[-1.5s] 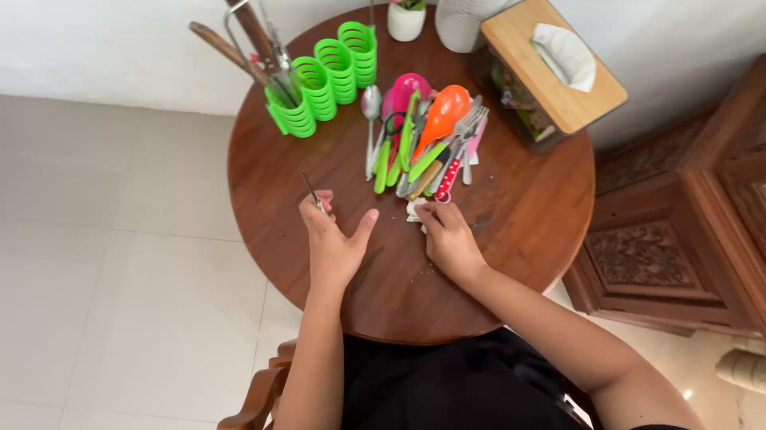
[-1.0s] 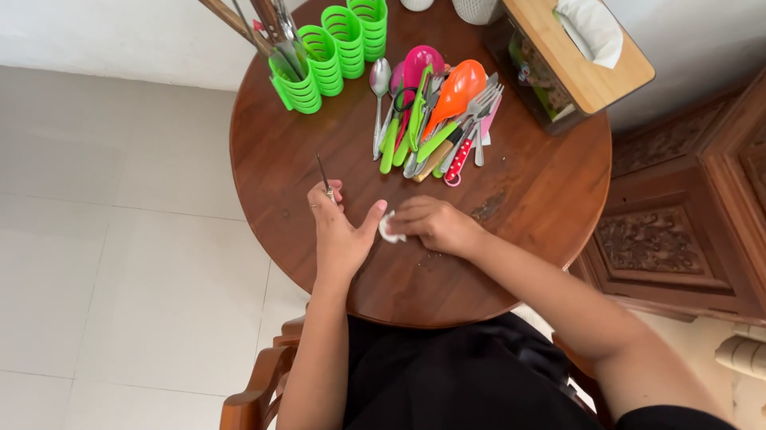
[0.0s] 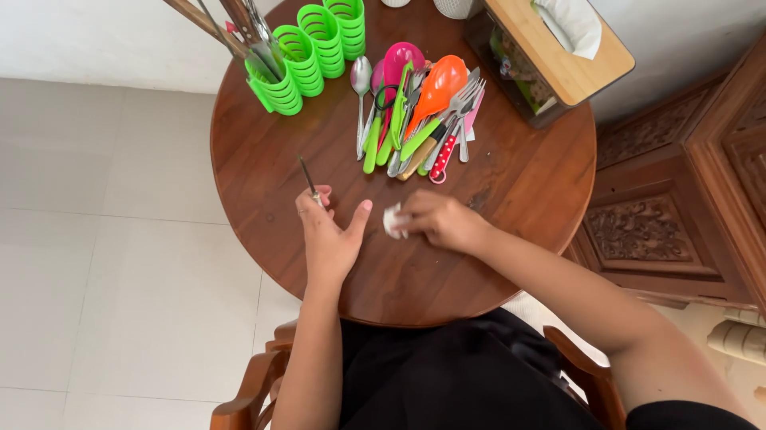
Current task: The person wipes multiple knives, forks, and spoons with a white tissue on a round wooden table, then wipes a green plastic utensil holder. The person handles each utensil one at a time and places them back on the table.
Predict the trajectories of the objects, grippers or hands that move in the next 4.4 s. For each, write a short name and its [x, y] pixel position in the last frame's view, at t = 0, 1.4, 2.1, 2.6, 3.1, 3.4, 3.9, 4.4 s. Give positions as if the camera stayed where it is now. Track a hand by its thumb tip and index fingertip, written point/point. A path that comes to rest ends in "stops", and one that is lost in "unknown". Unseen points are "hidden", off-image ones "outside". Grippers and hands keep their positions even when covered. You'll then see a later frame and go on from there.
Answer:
small knife with patterned handle: [315, 192] [352, 191] [359, 186] [375, 193] [409, 206] [417, 207] [434, 184] [450, 160]
crumpled white tissue: [395, 221] [461, 225] [528, 178] [498, 142] [509, 222] [501, 203] [521, 202] [521, 202]
left hand: [369, 208]/[329, 208] [397, 207]/[362, 207] [403, 203]/[370, 204] [414, 211]/[383, 211] [415, 214]/[417, 219] [417, 219]/[425, 226] [431, 209]/[429, 193] [420, 198]/[421, 227]
right hand: [412, 218]/[399, 231] [469, 222]/[456, 240] [534, 187]/[522, 169] [509, 146]/[487, 147] [504, 233]/[505, 213] [494, 209]/[496, 203] [480, 206]/[472, 195] [452, 143]/[453, 149]

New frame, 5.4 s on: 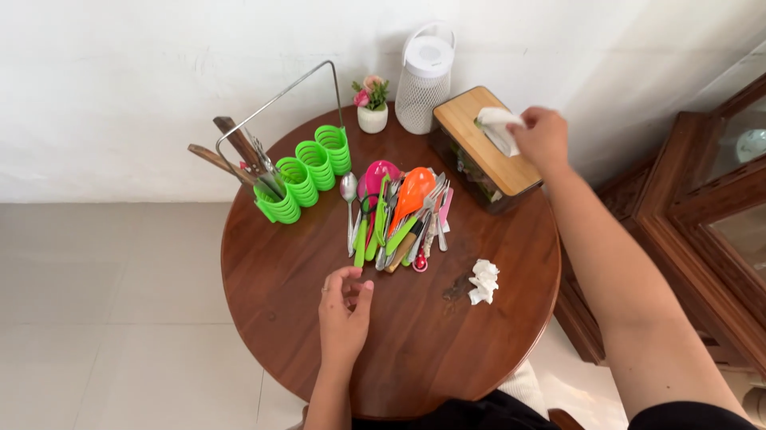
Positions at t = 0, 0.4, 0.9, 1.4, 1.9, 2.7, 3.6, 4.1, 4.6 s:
folded white tissue: [500, 128] [508, 83] [385, 269] [372, 266] [376, 303] [359, 298] [412, 268] [432, 243] [405, 273]
metal tongs: hidden hidden hidden [256, 153] [256, 153] [256, 153] [256, 153] [330, 185] [412, 279]
left hand: [367, 285]/[362, 274] [378, 284]/[374, 276] [363, 273]/[365, 281] [367, 289]/[358, 268] [341, 301]/[340, 278] [362, 295]/[359, 279] [314, 180]/[272, 166] [344, 211]/[338, 199] [391, 259]/[404, 244]
right hand: [511, 125]/[517, 127] [516, 100]/[527, 107] [415, 259]/[418, 217] [411, 276]/[405, 243] [431, 268]/[417, 239] [400, 281]/[381, 268] [428, 246]/[419, 236] [451, 230]/[446, 224] [412, 271]/[409, 257]

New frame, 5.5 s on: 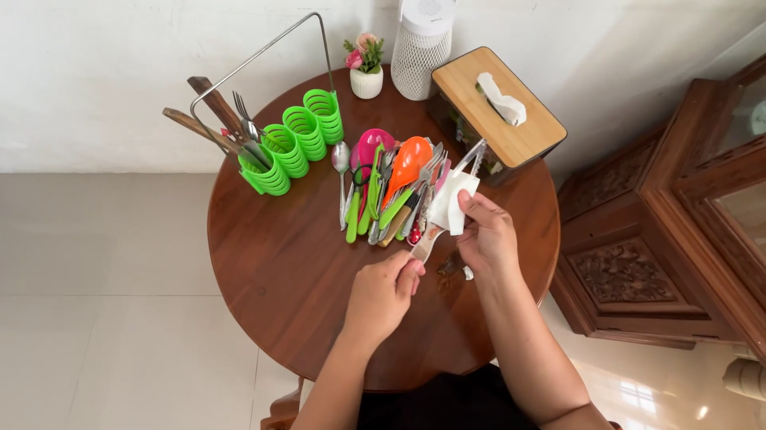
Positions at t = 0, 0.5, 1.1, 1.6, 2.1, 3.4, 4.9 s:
folded white tissue: [454, 201] [486, 183] [391, 228] [449, 209] [453, 214] [425, 242] [446, 223]
metal tongs: [449, 202] [437, 212] [415, 196] [427, 177] [427, 177] [427, 177] hidden
green-handled fork: [251, 131] [251, 131] [251, 131] [251, 131] [251, 131] [415, 224] [446, 222]
left hand: [419, 261]/[419, 279] [404, 260]/[409, 268] [387, 236]/[399, 250] [376, 216]/[363, 190] [332, 136]/[282, 113] [403, 211]/[398, 192] [434, 244]/[436, 236]
right hand: [465, 194]/[459, 194] [498, 190]/[497, 176] [410, 235]/[390, 234] [465, 202]/[461, 199] [465, 207]/[461, 206] [418, 232]/[413, 226] [446, 216]/[440, 210]

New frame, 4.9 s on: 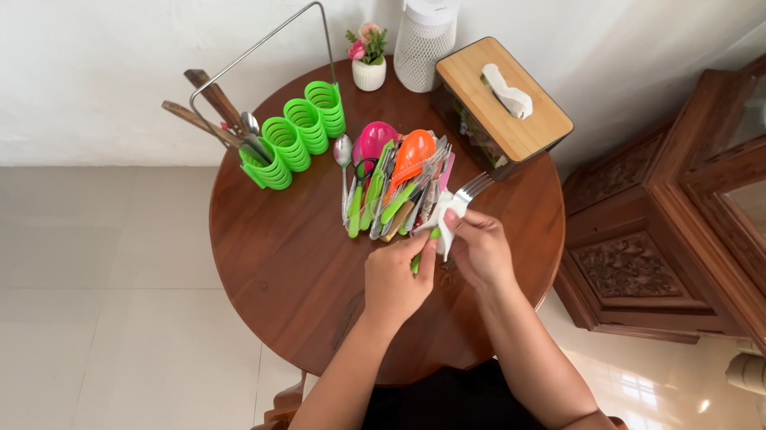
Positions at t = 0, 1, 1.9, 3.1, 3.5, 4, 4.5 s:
folded white tissue: [446, 220] [450, 221] [484, 177] [462, 214] [467, 215] [448, 219] [393, 219]
green-handled fork: [446, 220] [450, 219] [373, 189] [384, 183] stops
large wooden-handled knife: [231, 117] [231, 117] [231, 117] [231, 117] [240, 110] [257, 119] [357, 200]
left hand: [435, 241]/[437, 234] [437, 245]/[437, 238] [369, 211]/[367, 210] [313, 135]/[259, 114] [303, 122]/[251, 103] [265, 123]/[280, 112] [326, 207]/[237, 220]
right hand: [447, 213]/[441, 207] [442, 213]/[440, 213] [494, 169]/[487, 161] [462, 207]/[450, 203] [467, 209]/[456, 203] [446, 211]/[437, 206] [417, 215]/[390, 194]

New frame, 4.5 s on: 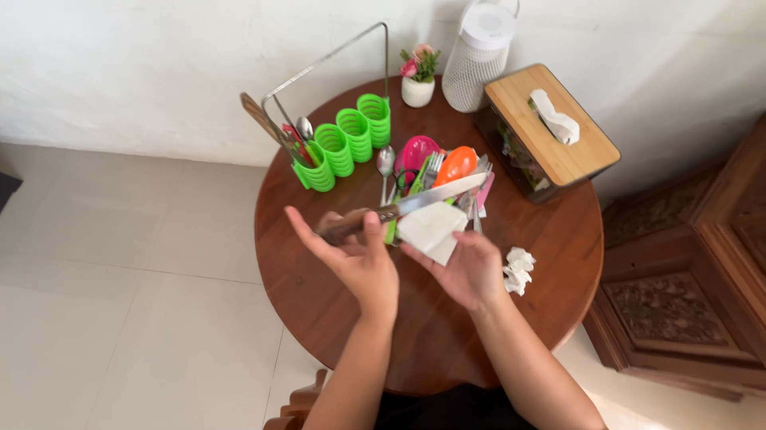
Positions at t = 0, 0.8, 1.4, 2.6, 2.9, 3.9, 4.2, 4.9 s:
folded white tissue: [432, 229] [488, 231] [465, 238] [532, 207] [530, 207] [514, 222] [490, 235] [526, 216]
large wooden-handled knife: [401, 208] [464, 238] [468, 233] [489, 254] [482, 247] [472, 239] [480, 238] [465, 243]
left hand: [370, 212]/[288, 216] [446, 262]/[451, 258] [452, 259]/[457, 255] [466, 279]/[460, 281] [462, 269]/[460, 262] [461, 256]/[450, 241] [462, 255]/[455, 239] [451, 259]/[442, 244]
right hand: [456, 228]/[431, 206] [486, 230]/[481, 228] [469, 249]/[461, 234] [539, 200]/[533, 197] [537, 199]/[529, 206] [509, 218]/[511, 220] [480, 228]/[488, 222] [526, 209]/[526, 208]

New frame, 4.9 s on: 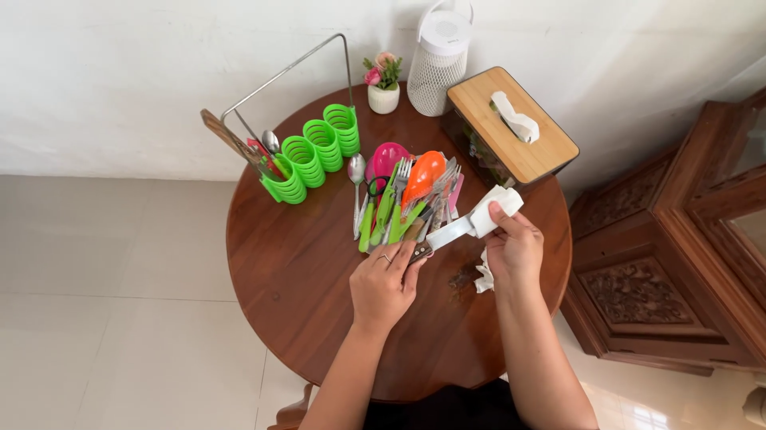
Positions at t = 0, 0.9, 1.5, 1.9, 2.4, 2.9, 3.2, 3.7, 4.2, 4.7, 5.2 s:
folded white tissue: [494, 210] [516, 198] [544, 194] [474, 209] [464, 216] [455, 225] [458, 226] [437, 226] [467, 229] [476, 224] [489, 220]
large wooden-handled knife: [436, 240] [446, 234] [367, 215] [345, 210] stops
small green-handled knife: [260, 143] [260, 143] [260, 143] [260, 143] [260, 143] [260, 143] [309, 178] [416, 252] [461, 232] [470, 231] [474, 235]
left hand: [423, 257]/[413, 243] [439, 251]/[428, 234] [369, 231]/[360, 224] [346, 232]/[334, 221] [314, 204]/[310, 204] [308, 125]/[263, 128] [318, 129]/[276, 107] [412, 216]/[411, 197] [438, 240]/[425, 211] [444, 255]/[440, 274] [445, 260]/[438, 280]
right hand: [494, 203]/[494, 202] [513, 190]/[517, 186] [542, 186]/[547, 179] [473, 206]/[475, 198] [463, 213]/[463, 204] [454, 218]/[455, 211] [458, 220]/[458, 213] [452, 223]/[438, 217] [464, 226]/[462, 218] [479, 220]/[479, 214] [495, 217]/[492, 212]

